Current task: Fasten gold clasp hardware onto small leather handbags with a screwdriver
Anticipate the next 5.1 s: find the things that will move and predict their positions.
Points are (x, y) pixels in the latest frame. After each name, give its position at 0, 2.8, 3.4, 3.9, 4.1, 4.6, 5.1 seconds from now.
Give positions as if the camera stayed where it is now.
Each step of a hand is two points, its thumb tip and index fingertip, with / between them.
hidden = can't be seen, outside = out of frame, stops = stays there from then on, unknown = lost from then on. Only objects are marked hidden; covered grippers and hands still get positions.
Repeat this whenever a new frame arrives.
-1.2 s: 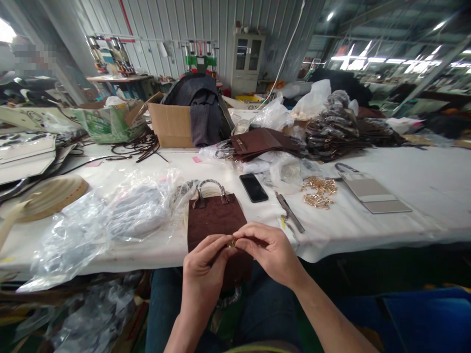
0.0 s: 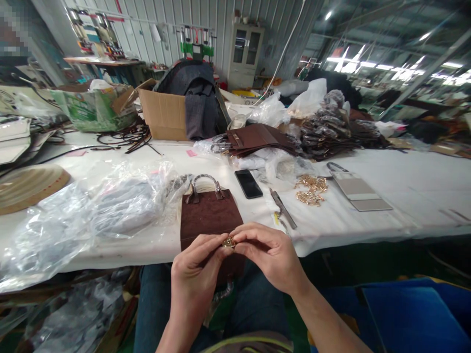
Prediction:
small gold clasp: (229, 242) hidden hidden (235, 251) stops

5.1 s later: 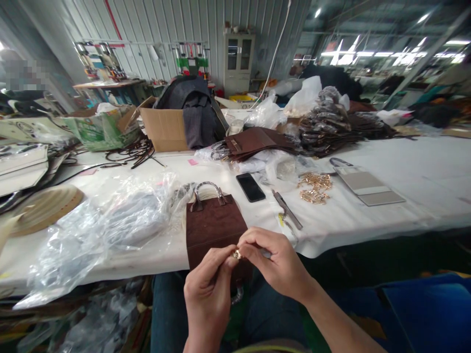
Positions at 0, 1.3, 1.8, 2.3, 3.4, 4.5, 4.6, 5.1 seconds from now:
small gold clasp: (237, 254) (224, 227) (224, 233) (224, 238) (205, 207) stops
brown leather handbag panel with handles: (216, 235) (216, 235) (214, 226) (218, 237) (211, 250) (211, 246) stops
left hand: (234, 258)/(239, 251) (197, 227)/(187, 211) (202, 215)/(189, 203) (205, 211)/(197, 208) (196, 213)/(195, 211) stops
right hand: (239, 251)/(240, 255) (223, 230)/(223, 227) unknown

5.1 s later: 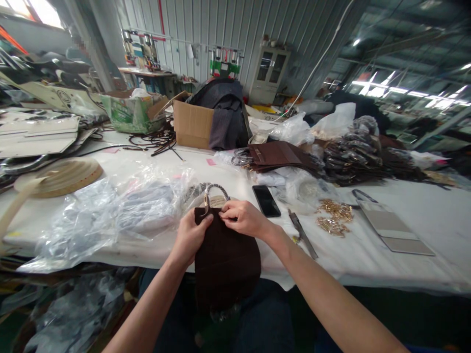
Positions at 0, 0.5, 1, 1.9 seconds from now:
small gold clasp: (222, 213) (223, 214) (224, 215) (227, 223)
left hand: (216, 215)/(212, 214) (216, 216)/(211, 216) (219, 218)/(212, 213) (227, 226)/(217, 216)
right hand: (223, 218)/(221, 224) (224, 221)/(222, 227) (232, 216)/(227, 197) (231, 224)/(233, 215)

